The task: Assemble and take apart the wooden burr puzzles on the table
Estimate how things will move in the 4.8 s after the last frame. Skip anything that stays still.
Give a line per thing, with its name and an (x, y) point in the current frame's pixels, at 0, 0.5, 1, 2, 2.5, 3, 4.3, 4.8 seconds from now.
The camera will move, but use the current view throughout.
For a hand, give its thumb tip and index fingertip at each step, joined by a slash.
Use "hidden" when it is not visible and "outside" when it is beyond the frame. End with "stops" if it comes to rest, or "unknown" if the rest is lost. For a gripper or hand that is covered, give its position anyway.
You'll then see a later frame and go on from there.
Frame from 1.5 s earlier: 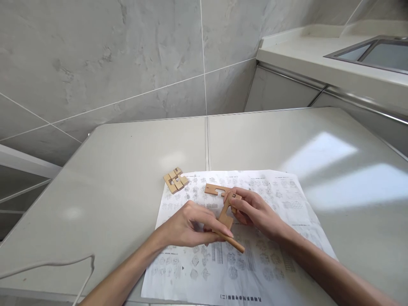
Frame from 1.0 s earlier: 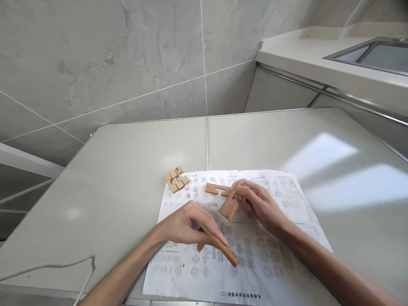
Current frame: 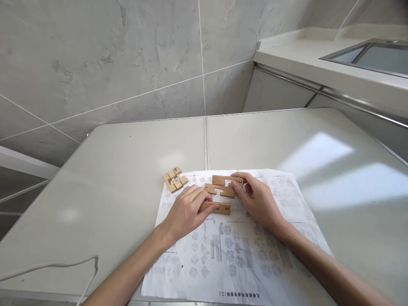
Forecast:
flat notched wooden slat marked 1: (219, 190) (221, 198) (217, 203) (199, 189) (192, 184) stops
flat slotted wooden slat marked 2: (216, 208) (217, 208) (216, 215) (201, 200) (195, 193) stops
flat notched wooden slat marked 3: (227, 180) (220, 188) (219, 192) (190, 174) stops
left hand: (217, 206)/(212, 205) (218, 205)/(212, 197) (226, 222)/(221, 193) (206, 197)/(213, 188) (206, 220)/(208, 231) (207, 217)/(210, 229) stops
right hand: (234, 182)/(232, 179) (231, 187)/(222, 185) (229, 191)/(220, 183) (232, 191)/(225, 183) (233, 194)/(226, 197) stops

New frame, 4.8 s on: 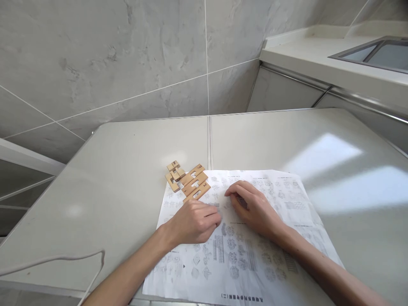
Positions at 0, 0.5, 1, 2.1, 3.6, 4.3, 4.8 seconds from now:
notched wooden block marked 1: (172, 182) (172, 182) (172, 182) (170, 174) (209, 221) (213, 204) (215, 202)
notched wooden block marked 2: (173, 173) (173, 173) (173, 173) (174, 171) (220, 224) (230, 204) (233, 191)
notched wooden block marked 3: (178, 169) (178, 169) (178, 169) (178, 168) (230, 222) (239, 208) (242, 202)
left hand: (210, 216)/(212, 227) (210, 216)/(211, 228) (209, 216)/(212, 228) (188, 171)/(174, 161) (239, 255)/(234, 203) (227, 237)/(220, 188) (227, 229)/(218, 186)
right hand: (236, 195)/(228, 198) (235, 195)/(228, 198) (236, 196)/(228, 199) (236, 195)/(229, 198) (226, 216)/(207, 208) (232, 189)/(216, 195) (241, 186)/(221, 184)

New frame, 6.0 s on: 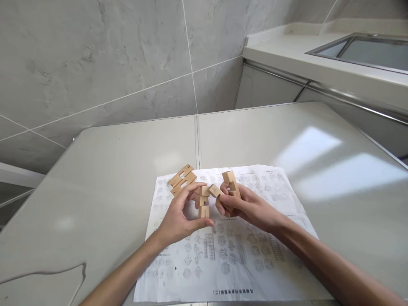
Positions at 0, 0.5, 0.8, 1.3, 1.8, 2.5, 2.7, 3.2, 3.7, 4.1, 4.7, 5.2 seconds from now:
notched wooden block marked 1: (204, 203) (208, 211) (208, 211) (207, 211) (204, 204) (204, 201) (200, 196) (188, 187) (199, 194) (202, 198) (207, 205) (204, 205)
notched wooden block marked 2: (231, 184) (222, 197) (220, 198) (218, 201) (230, 194) (228, 187) (225, 184) (216, 190) (214, 195) (213, 199) (210, 204) (206, 205)
notched wooden block marked 3: (219, 196) (212, 207) (209, 206) (208, 205) (205, 199) (204, 193) (199, 189) (186, 182) (197, 188) (200, 192) (205, 199) (204, 198)
left hand: (216, 224)/(206, 185) (220, 232)/(211, 191) (220, 230)/(212, 192) (221, 229)/(212, 194) (214, 222)/(205, 188) (212, 218)/(203, 186) (208, 211)/(198, 182) (200, 196)/(186, 175) (211, 208)/(196, 180) (215, 214)/(201, 184) (219, 219)/(209, 190) (217, 225)/(206, 188)
right hand: (219, 196)/(230, 208) (215, 209)/(221, 212) (212, 206)/(218, 210) (213, 208)/(220, 214) (214, 201)/(230, 206) (230, 177)/(230, 201) (227, 181)/(224, 197) (214, 197)/(219, 196) (218, 200)/(208, 195) (217, 202)/(214, 198) (218, 207)/(209, 202) (216, 205)/(211, 201)

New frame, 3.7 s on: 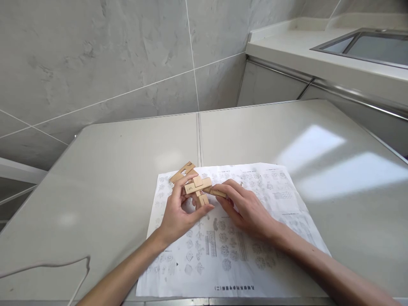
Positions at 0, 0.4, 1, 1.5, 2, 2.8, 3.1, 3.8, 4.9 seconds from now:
flat slotted wooden slat marked 2: (189, 190) (189, 190) (189, 190) (189, 190) (189, 190) (189, 190) (189, 190) (189, 190) (203, 209)
notched wooden block marked 1: (200, 191) (204, 195) (209, 202) (205, 202) (213, 191) (265, 160) stops
notched wooden block marked 2: (215, 192) (215, 196) (212, 200) (207, 202) (216, 190) (263, 160) (268, 161) stops
notched wooden block marked 3: (198, 185) (202, 189) (206, 196) (205, 195) (211, 189) (268, 160) stops
left hand: (213, 205)/(197, 177) (216, 211)/(202, 181) (220, 216)/(211, 187) (219, 222)/(208, 185) (215, 215)/(203, 176) (197, 188)/(186, 168) (196, 187)/(185, 168) (179, 177)/(172, 181) (187, 180)/(189, 190)
right hand: (220, 197)/(210, 192) (219, 199)/(215, 195) (219, 204)/(210, 199) (218, 202)/(213, 198) (223, 186)/(227, 206) (261, 160)/(260, 169) (263, 161)/(263, 166) (266, 163)/(261, 166) (213, 211)/(202, 207)

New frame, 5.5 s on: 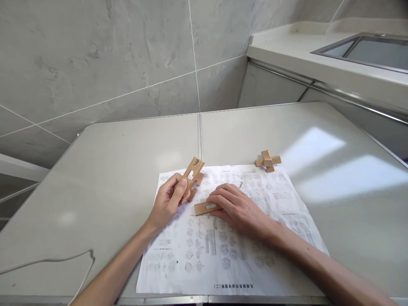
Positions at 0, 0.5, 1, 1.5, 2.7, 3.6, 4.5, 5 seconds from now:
flat slotted wooden slat marked 2: (209, 207) (226, 179) (224, 187) (220, 196) (222, 185) (208, 192) stops
flat notched wooden slat marked 3: (191, 174) (202, 184) (205, 197) (204, 201) (210, 190) (216, 190) stops
left hand: (187, 179)/(181, 195) (196, 191)/(187, 204) (203, 201)/(191, 212) (206, 206)/(191, 215) (206, 196)/(204, 212) (209, 199)/(212, 212) (207, 197)/(216, 203) (206, 197)/(216, 203)
right hand: (211, 211)/(207, 206) (228, 178)/(216, 179) (225, 186)/(214, 184) (220, 194)/(216, 195) (224, 184)/(229, 204) (212, 203)/(225, 216) (214, 202)/(210, 210) (215, 203)/(223, 222)

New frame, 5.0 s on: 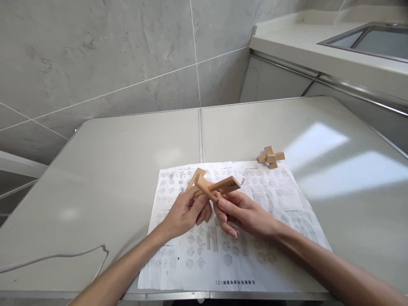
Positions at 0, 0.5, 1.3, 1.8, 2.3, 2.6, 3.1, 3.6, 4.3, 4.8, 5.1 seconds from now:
flat notched wooden slat marked 1: (193, 179) (193, 179) (202, 189) (209, 196) (209, 197) (209, 198) (209, 200) (214, 192) (213, 190) (212, 191) (213, 195)
flat slotted wooden slat marked 2: (208, 190) (207, 189) (194, 174) (196, 174) (192, 171) (191, 171) (190, 170) (189, 171) (197, 177) (204, 187) (206, 192)
flat notched wooden slat marked 3: (218, 187) (218, 186) (198, 166) (198, 166) (193, 163) (191, 163) (189, 161) (190, 162) (203, 169) (207, 176) (207, 179)
left hand: (207, 193)/(218, 199) (207, 193)/(218, 200) (191, 175)/(202, 179) (194, 178)/(200, 192) (191, 175)/(197, 189) (193, 175)/(197, 189) (191, 173)/(202, 180) (189, 173)/(200, 182) (201, 183)/(209, 193) (206, 195)/(226, 199) (213, 206)/(229, 208)
right hand: (217, 199)/(225, 219) (218, 200)/(221, 212) (217, 195)/(213, 188) (216, 200)/(213, 194) (216, 201)/(212, 195) (217, 202)/(214, 197) (216, 199)/(216, 202) (222, 196)/(218, 198) (223, 196)/(222, 193) (222, 192)/(217, 189) (223, 191)/(219, 192)

